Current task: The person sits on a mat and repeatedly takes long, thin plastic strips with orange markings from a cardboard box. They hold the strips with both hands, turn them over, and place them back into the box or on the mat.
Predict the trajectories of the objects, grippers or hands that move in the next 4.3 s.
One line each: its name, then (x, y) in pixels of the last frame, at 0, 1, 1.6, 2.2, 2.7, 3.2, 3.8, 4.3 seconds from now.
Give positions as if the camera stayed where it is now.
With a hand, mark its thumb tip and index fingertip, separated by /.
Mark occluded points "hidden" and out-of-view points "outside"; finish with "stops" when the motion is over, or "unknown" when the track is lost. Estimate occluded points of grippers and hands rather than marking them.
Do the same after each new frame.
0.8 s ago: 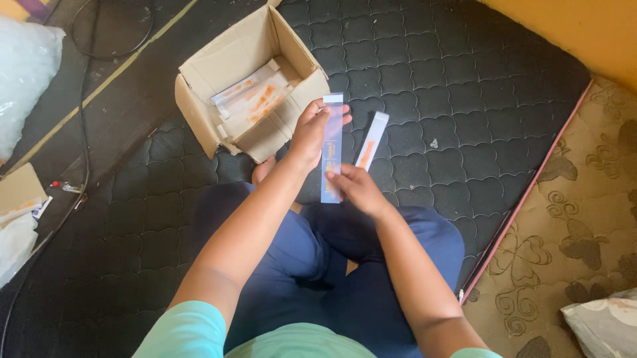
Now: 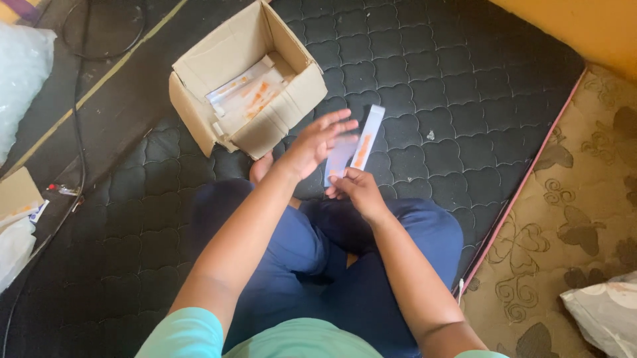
translucent plastic strip with orange markings: (340, 159) (348, 154) (336, 132) (353, 122) (370, 119) (370, 132) (368, 136) hidden
left hand: (339, 125)/(347, 111) (346, 149)/(357, 141) (346, 98)/(363, 102) (360, 66)/(362, 73) (384, 77)/(383, 82) (383, 102)/(382, 103) (381, 122)/(366, 93) (371, 126)/(371, 100)
right hand: (332, 179)/(330, 180) (335, 177)/(334, 182) (330, 181)/(329, 182) (345, 171)/(347, 176) (360, 162)/(363, 152) (357, 161)/(383, 136) (348, 154)/(378, 139) (351, 162)/(362, 157)

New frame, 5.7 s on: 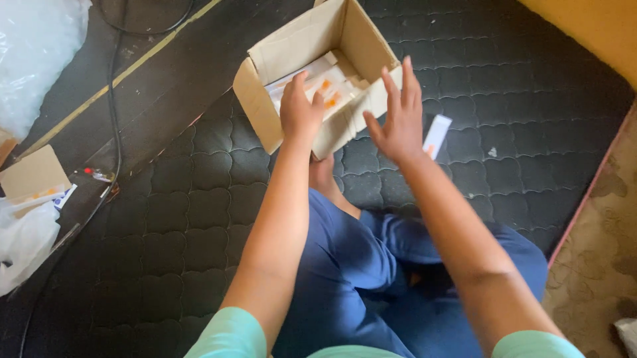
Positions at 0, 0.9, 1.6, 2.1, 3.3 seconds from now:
translucent plastic strip with orange markings: hidden (329, 101) (332, 61) (420, 103) (439, 130)
left hand: (316, 92)/(307, 72) (315, 117)/(313, 107) (306, 81)/(311, 70) (360, 102)/(351, 90) (388, 122)/(382, 115)
right hand: (364, 107)/(383, 71) (346, 91)/(338, 92) (357, 51)/(354, 50) (471, 100)/(476, 93) (487, 135)/(466, 123)

